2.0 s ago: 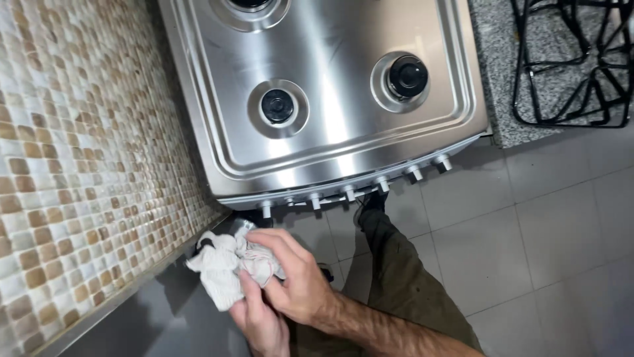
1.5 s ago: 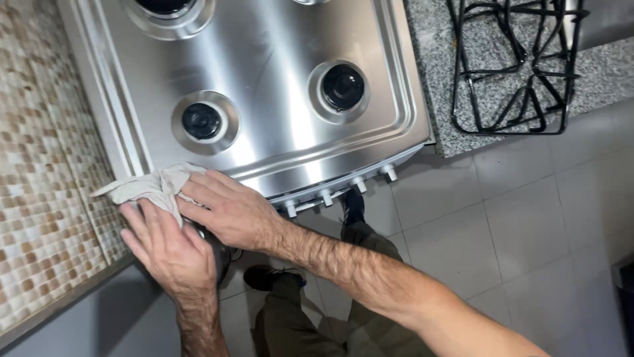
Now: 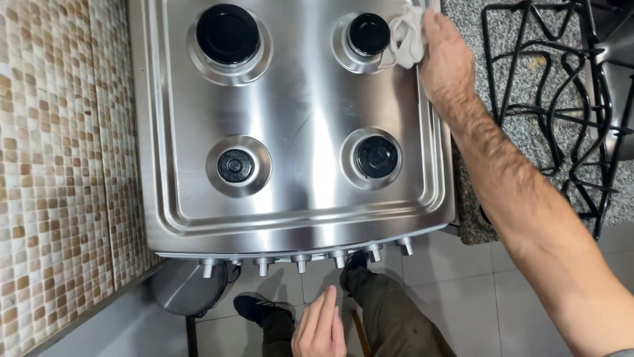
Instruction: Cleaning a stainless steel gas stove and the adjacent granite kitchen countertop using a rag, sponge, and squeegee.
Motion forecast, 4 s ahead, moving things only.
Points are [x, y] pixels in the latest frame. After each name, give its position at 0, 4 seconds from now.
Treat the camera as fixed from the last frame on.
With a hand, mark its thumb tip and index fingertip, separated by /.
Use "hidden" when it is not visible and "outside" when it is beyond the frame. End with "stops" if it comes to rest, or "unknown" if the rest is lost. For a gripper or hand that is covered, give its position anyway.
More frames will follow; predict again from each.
white cloth rag: [406, 38] [258, 331]
left hand: [335, 314]/[332, 290] outside
right hand: [432, 46]/[428, 7] [381, 25]/outside

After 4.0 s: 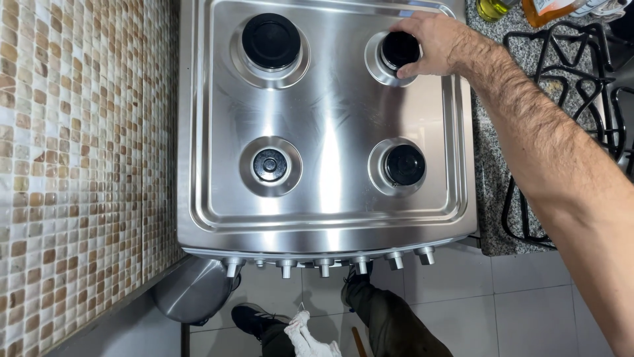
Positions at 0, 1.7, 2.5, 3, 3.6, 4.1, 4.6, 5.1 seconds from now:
white cloth rag: [309, 339] outside outside [338, 355] [351, 341] [406, 175] [258, 19] [262, 27]
left hand: [273, 26]/[197, 8] outside outside unknown
right hand: [408, 73]/[395, 29] [415, 189]/[392, 153] [340, 177]/[326, 142] [274, 69]/[263, 19] [291, 190]/[266, 144] [409, 165]/[419, 121] [275, 23]/[257, 10] [276, 42]/[264, 27]

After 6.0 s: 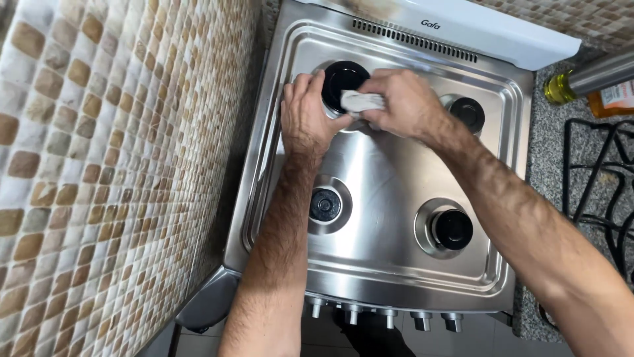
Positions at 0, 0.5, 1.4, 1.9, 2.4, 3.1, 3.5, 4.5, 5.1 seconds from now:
white cloth rag: [362, 103] [387, 218] [344, 232] [552, 323] [500, 279] [489, 286] [496, 273] [546, 191] [516, 162]
left hand: [354, 120]/[323, 74] [342, 240]/[323, 196] [338, 237]/[325, 202] [340, 255]/[313, 206] [477, 286]/[463, 243] [464, 275]/[461, 240] [466, 275]/[459, 240] [483, 261]/[487, 222] [496, 141]/[476, 95]
right hand: [372, 109]/[367, 91] [388, 226]/[385, 201] [345, 239]/[337, 219] [587, 329]/[570, 303] [502, 274]/[498, 269] [480, 266]/[489, 251] [483, 254]/[494, 242] [556, 157]/[570, 147] [523, 110]/[525, 104]

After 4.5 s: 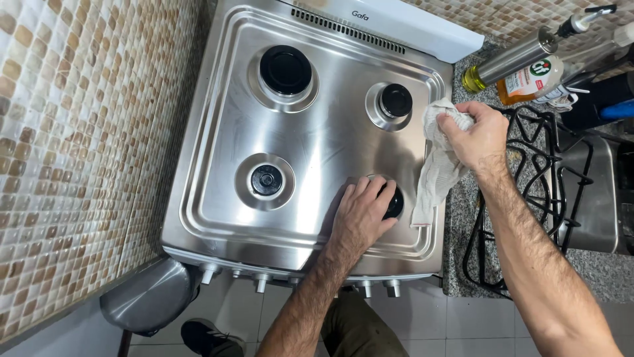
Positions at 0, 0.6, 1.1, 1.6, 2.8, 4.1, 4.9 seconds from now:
white cloth rag: [440, 154] [415, 136] [413, 138] [406, 132] [474, 201] [583, 274] [583, 274]
black wire stove grate: [537, 193] [537, 193] [537, 193] [537, 193] [537, 193] [494, 195] [549, 202]
left hand: [392, 217]/[392, 182] [398, 114]/[378, 75] [395, 112]/[380, 79] [391, 111]/[378, 81] [490, 213]/[495, 207] [477, 291]/[517, 226] [501, 333]/[552, 268]
right hand: [439, 122]/[450, 113] [413, 85]/[416, 81] [402, 94]/[405, 83] [392, 90]/[390, 75] [532, 241]/[545, 217] [570, 279]/[584, 257] [536, 308]/[566, 283]

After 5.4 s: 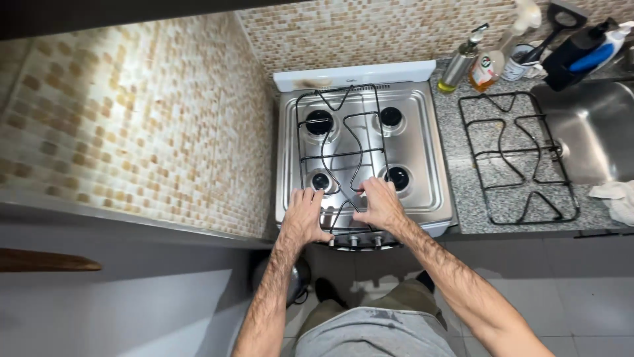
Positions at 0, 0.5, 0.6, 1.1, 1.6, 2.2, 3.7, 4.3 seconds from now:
black wire stove grate: [342, 159] [321, 158] [322, 157] [320, 156] [316, 155] [312, 150] stops
black wire stove grate: [515, 157] [515, 157] [515, 157] [515, 157] [515, 157] [511, 162] [397, 153] [389, 152]
left hand: [329, 239]/[321, 191] [305, 221]/[298, 182] [303, 220]/[297, 181] [303, 214]/[296, 180] [301, 215]/[296, 178] [332, 216]/[311, 188] [377, 274]/[371, 254] [333, 301]/[326, 285]
right hand: [350, 214]/[360, 192] [320, 203]/[332, 183] [321, 201]/[333, 182] [322, 197]/[330, 178] [346, 191]/[352, 175] [489, 204]/[532, 186] [407, 191]/[415, 177] [392, 185]/[402, 173]

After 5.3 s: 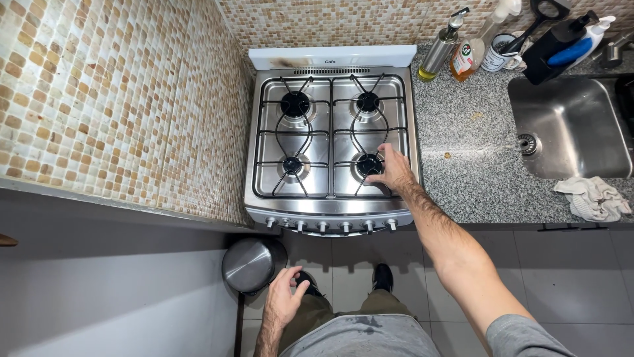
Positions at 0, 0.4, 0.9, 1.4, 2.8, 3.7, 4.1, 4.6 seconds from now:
white cloth rag: [592, 198] [592, 198] [592, 198] [576, 179] [456, 79] stops
left hand: [306, 285]/[301, 270] [325, 264]/[322, 247] [454, 225]/[445, 181] [587, 175]/[562, 161] [461, 65]/[439, 71] [474, 129]/[462, 122] [476, 158]/[464, 150] [514, 164]/[501, 155]
right hand: [367, 183]/[379, 149] [379, 175]/[394, 145] [505, 211]/[536, 196] [565, 192]/[578, 174] [574, 135]/[561, 130] [576, 59]/[596, 53] [569, 57]/[604, 37] [510, 43]/[513, 46]

